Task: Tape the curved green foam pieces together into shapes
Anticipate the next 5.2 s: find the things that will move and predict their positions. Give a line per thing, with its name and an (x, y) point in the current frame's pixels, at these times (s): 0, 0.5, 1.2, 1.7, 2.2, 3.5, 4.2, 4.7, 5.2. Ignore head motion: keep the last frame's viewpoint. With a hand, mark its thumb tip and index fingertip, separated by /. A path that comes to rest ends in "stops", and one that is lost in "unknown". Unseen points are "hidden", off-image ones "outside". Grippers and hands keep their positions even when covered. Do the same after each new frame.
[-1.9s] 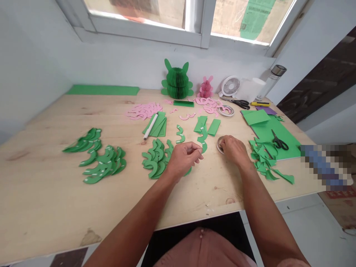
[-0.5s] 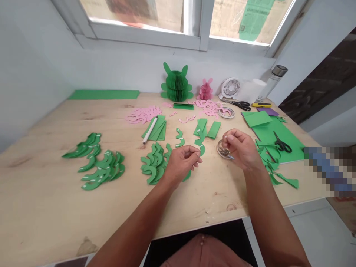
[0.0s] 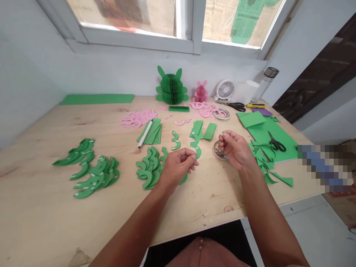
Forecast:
curved green foam piece: (195, 145) (195, 145) (195, 145) (195, 145) (195, 145) (195, 145) (202, 157) (210, 162) (211, 158)
left hand: (198, 156)/(197, 159) (198, 156)/(197, 159) (198, 156)/(197, 159) (198, 156)/(197, 159) (199, 156)/(197, 159) (196, 156)/(194, 154) (198, 159)/(197, 157) (198, 162)/(200, 164) (207, 170)/(210, 169)
right hand: (223, 134)/(223, 137) (220, 137)/(220, 139) (217, 139)/(218, 143) (216, 141)/(217, 143) (218, 139)/(218, 139) (219, 138)/(220, 136) (222, 137)/(222, 134) (220, 137)/(220, 135) (219, 138)/(219, 136)

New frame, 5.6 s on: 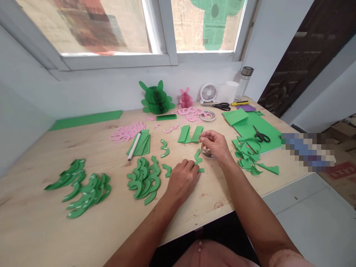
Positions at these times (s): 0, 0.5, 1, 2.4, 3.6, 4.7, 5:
curved green foam piece: (198, 159) (197, 159) (183, 150) (190, 146) (186, 158) (190, 157) (188, 156)
left hand: (198, 172)/(198, 172) (193, 170)/(196, 174) (180, 154)/(179, 154) (184, 170)/(187, 171) (191, 175)/(195, 174) (195, 171)/(199, 171) (199, 172)/(202, 173)
right hand: (200, 140)/(201, 138) (201, 139)/(201, 138) (196, 146)/(196, 144) (189, 162)/(186, 161) (188, 161)/(187, 161) (213, 144)/(210, 144) (214, 146)/(210, 145)

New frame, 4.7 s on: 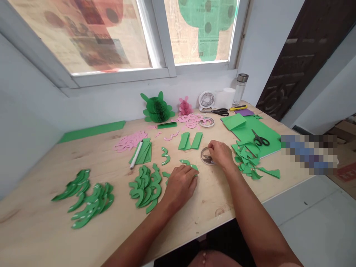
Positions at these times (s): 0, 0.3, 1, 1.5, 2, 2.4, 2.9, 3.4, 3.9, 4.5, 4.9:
blue thread snips: (210, 159) (210, 159) (210, 159) (210, 159) (210, 159) (210, 159) (210, 159) (210, 159) (212, 169) (193, 176) (191, 175)
thin, nearly empty tape roll: (209, 155) (208, 155) (207, 155) (208, 155) (207, 155) (205, 156) (205, 156) (206, 156) (202, 158) (196, 159) (199, 159)
left hand: (195, 178)/(199, 177) (199, 179)/(202, 179) (206, 174)/(208, 169) (206, 174)/(209, 169) (206, 172)/(209, 166) (199, 160)/(202, 158) (198, 159)/(200, 162) (196, 162)/(200, 164) (197, 160)/(197, 164) (191, 158)/(191, 161) (195, 159)/(192, 158)
right hand: (212, 149)/(209, 150) (213, 151)/(210, 151) (212, 151)/(209, 152) (210, 153)/(207, 154) (208, 154)/(204, 155) (208, 155)/(204, 156) (208, 155)/(204, 156) (208, 156)/(204, 156) (200, 157)/(198, 157) (194, 161)/(194, 162) (194, 159)/(194, 159)

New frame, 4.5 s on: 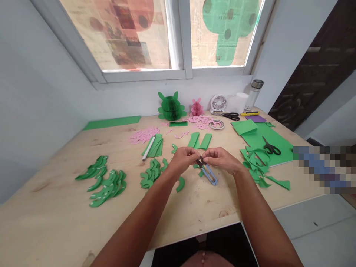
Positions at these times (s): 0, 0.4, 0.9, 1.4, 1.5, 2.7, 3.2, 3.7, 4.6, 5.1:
blue thread snips: (207, 171) (205, 171) (199, 170) (195, 171) stops
left hand: (201, 157)/(201, 160) (205, 158)/(202, 157) (205, 164)/(200, 165) (203, 166)/(199, 166) stops
right hand: (204, 160)/(203, 162) (203, 158)/(204, 159) (202, 157)/(202, 157) (201, 156)/(202, 158) (200, 156)/(202, 158) (200, 153)/(201, 156) stops

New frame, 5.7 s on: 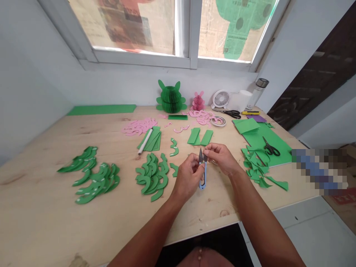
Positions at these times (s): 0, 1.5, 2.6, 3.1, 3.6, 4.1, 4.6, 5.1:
blue thread snips: (202, 171) (213, 181) (222, 176) stops
thin, nearly empty tape roll: (211, 158) (219, 155) (224, 154) stops
left hand: (206, 164)/(203, 165) (214, 175)/(213, 174) (207, 157)/(209, 151) (196, 151)/(199, 148) (195, 153)/(199, 151) (196, 152)/(197, 152) stops
right hand: (203, 152)/(205, 155) (218, 138)/(214, 142) (225, 134)/(214, 139) (210, 141)/(199, 148) (207, 144)/(197, 152) (209, 142)/(199, 150) (204, 148)/(201, 142) (200, 153)/(196, 146)

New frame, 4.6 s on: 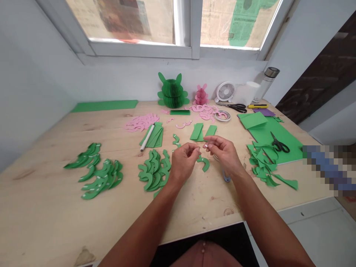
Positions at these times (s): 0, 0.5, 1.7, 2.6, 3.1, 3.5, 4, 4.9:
right hand: (207, 145)/(204, 139) (203, 150)/(199, 142) (205, 149)/(201, 143) (205, 149)/(200, 144) (203, 151)/(198, 147) (201, 151)/(198, 148) (202, 151)/(201, 150) (202, 151)/(201, 150)

